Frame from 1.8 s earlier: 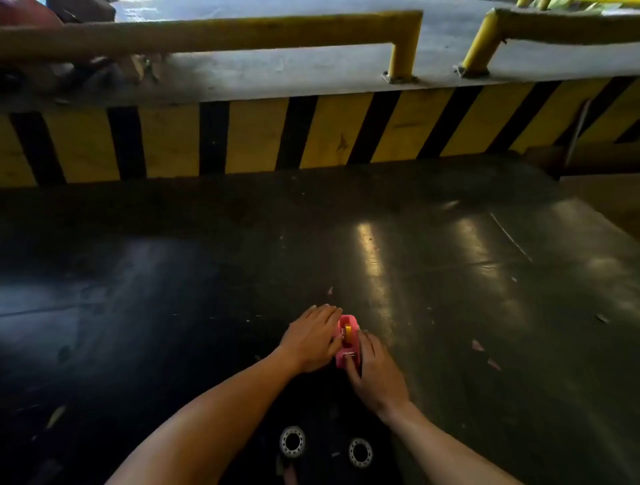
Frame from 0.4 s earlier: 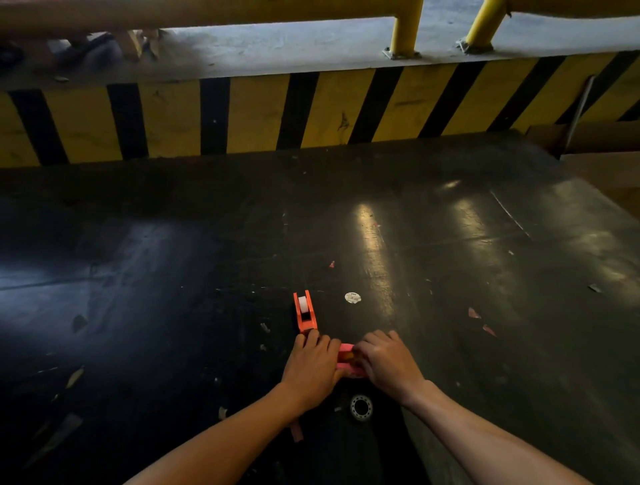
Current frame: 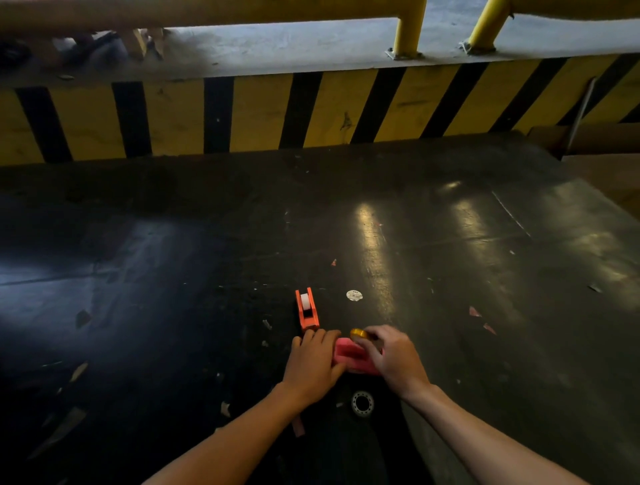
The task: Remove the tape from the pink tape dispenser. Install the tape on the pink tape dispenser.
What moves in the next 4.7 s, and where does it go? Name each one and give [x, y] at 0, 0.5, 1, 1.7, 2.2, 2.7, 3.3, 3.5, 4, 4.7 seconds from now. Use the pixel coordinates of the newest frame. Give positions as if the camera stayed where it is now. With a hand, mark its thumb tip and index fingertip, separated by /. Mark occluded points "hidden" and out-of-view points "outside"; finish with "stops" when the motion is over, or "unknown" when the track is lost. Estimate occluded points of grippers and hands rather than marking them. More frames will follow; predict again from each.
pink tape dispenser: [354, 357] [362, 383] stops
yellow tape roll: [359, 334] [372, 347] [410, 389] stops
clear plastic tape spindle: hidden [363, 352] [330, 362] [326, 365] [327, 359] [338, 340] [346, 343] [349, 344] [349, 347] [346, 350]
clear tape roll: [362, 403] [362, 403] [362, 403] [359, 381] [356, 363] [350, 341] [354, 341] [356, 344] [353, 346] [349, 350]
left hand: [351, 360]/[343, 330] [370, 357]/[369, 342] [337, 362]/[336, 355] [331, 364]/[332, 358] [329, 358]/[331, 353] [341, 345]/[340, 332] [344, 348]/[348, 332] [351, 349]/[352, 334] [347, 348]/[346, 332] [345, 351]/[344, 337]
right hand: [357, 338]/[361, 334] [379, 349]/[372, 350] [406, 393]/[412, 398] [346, 396]/[364, 385] [351, 375]/[350, 352] [352, 355]/[347, 328] [359, 353]/[345, 330] [362, 354]/[347, 331] [367, 350]/[352, 338] [351, 352]/[348, 334]

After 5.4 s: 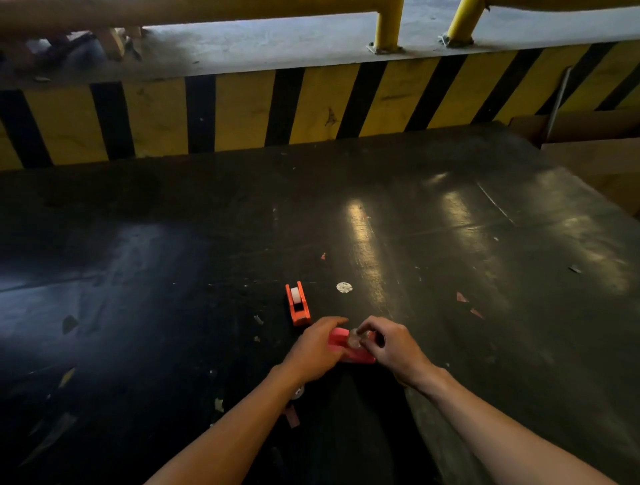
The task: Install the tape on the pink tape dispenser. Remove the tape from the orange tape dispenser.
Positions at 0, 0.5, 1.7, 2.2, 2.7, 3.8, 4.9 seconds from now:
pink tape dispenser: [351, 347] [346, 344] [353, 345] [352, 346] [350, 346] [339, 288] [344, 296]
orange tape dispenser body: [297, 304] [297, 304] [297, 304] [297, 304] [297, 304] [297, 304] [316, 325]
clear tape roll: [355, 338] [345, 338] [348, 340] [348, 342] [348, 341] [344, 290] [344, 291]
white tape roll: [295, 295] [295, 295] [295, 295] [295, 295] [295, 295] [295, 295] [318, 312]
left hand: [350, 350]/[346, 317] [341, 343]/[346, 322] [345, 346]/[351, 334] [343, 346]/[346, 336] [335, 343]/[342, 319] [267, 338]/[253, 316] [307, 314]/[305, 313]
right hand: [360, 341]/[358, 335] [354, 341]/[348, 339] [397, 355]/[391, 351] [381, 365]/[372, 345] [370, 340]/[373, 312] [328, 300]/[355, 278] [320, 320]/[322, 309]

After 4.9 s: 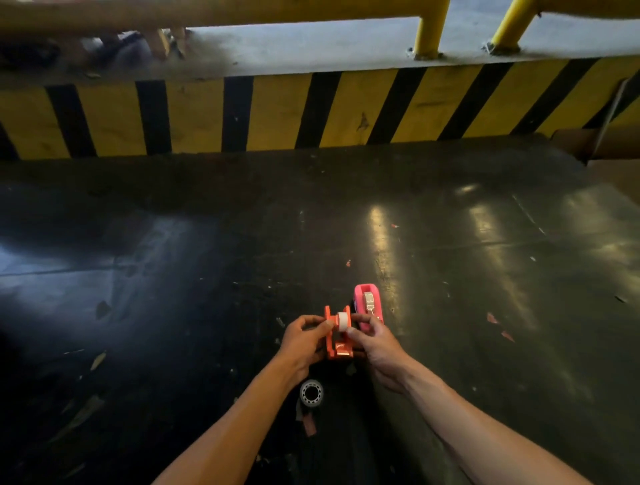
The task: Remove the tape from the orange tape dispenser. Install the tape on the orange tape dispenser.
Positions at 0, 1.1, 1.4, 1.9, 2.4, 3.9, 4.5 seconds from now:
orange tape dispenser body: [340, 334] [350, 348] [353, 348] [356, 346] [367, 356] [352, 351] [349, 354]
orange dispenser side cover: [329, 333] [276, 357] stops
clear tape roll: [311, 393] [311, 393] [311, 393] [311, 393] [311, 393] [331, 347] [338, 345]
white tape roll: [342, 321] [343, 335] [345, 337] [343, 337] [315, 362] [332, 365] [332, 365]
left hand: [331, 322]/[328, 320] [337, 334]/[341, 335] [345, 332]/[345, 335] [342, 335]/[339, 326] [319, 366]/[321, 347] [334, 337]/[331, 329] [332, 336]/[338, 330]
right hand: [344, 330]/[346, 319] [349, 342]/[348, 329] [347, 346]/[350, 330] [357, 345]/[355, 330] [366, 352]/[368, 337] [351, 350]/[354, 332] [349, 351]/[352, 332]

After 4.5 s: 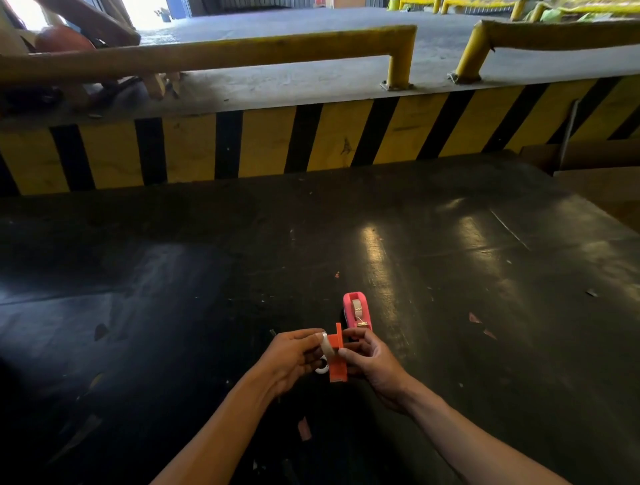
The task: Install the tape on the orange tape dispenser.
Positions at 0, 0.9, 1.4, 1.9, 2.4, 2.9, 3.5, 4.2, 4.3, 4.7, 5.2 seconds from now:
orange tape dispenser body: [338, 354] [337, 362] [354, 355] [347, 357] [346, 358] [340, 359] [344, 378] [341, 402] stops
orange dispenser side cover: [269, 361] [269, 361] [277, 355] [317, 355] [329, 356] [331, 357] hidden hidden hidden hidden hidden
clear tape roll: [327, 347] [331, 351] [350, 343] [344, 344] [343, 345] [339, 346] [341, 368] [331, 399] stops
left hand: [321, 338]/[327, 333] [330, 343]/[333, 339] [283, 361]/[273, 348] [323, 346]/[319, 329] [335, 350]/[334, 330] [336, 350]/[335, 332] [343, 392]/[331, 348] [342, 412]/[341, 386] [342, 411]/[341, 385] [333, 410]/[333, 379] [333, 410]/[334, 380]
right hand: [337, 350]/[340, 334] [338, 356]/[336, 343] [357, 354]/[355, 339] [350, 353]/[349, 335] [348, 354]/[347, 336] [346, 355]/[343, 336] [351, 397]/[348, 367] [334, 395]/[349, 401] [338, 396]/[348, 401] [373, 384]/[377, 391] [365, 396]/[367, 405]

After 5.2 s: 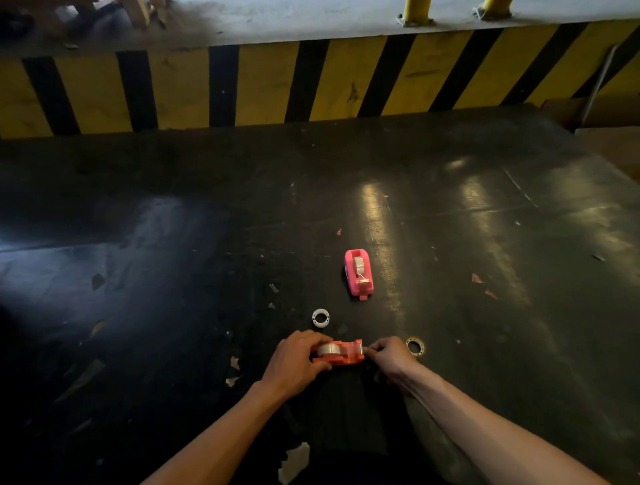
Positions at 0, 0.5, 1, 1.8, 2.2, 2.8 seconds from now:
orange tape dispenser body: [339, 353] [337, 355] [322, 326] [323, 279] stops
yellow tape roll: [414, 346] [414, 346] [414, 346] [414, 346] [362, 327] [288, 299]
clear tape roll: [329, 350] [329, 351] [326, 317] [323, 265] stops
white tape roll: [320, 318] [320, 318] [320, 318] [320, 318] [320, 318] [261, 292]
left hand: [332, 362]/[334, 334] [305, 372]/[321, 328] [280, 333]/[269, 309] [285, 333]/[272, 309] [335, 332]/[318, 304] [267, 299]/[261, 281]
right hand: [363, 349]/[366, 359] [353, 322]/[353, 313] [314, 330]/[318, 297] [308, 262]/[322, 247] [396, 354]/[403, 317] [292, 306]/[283, 290]

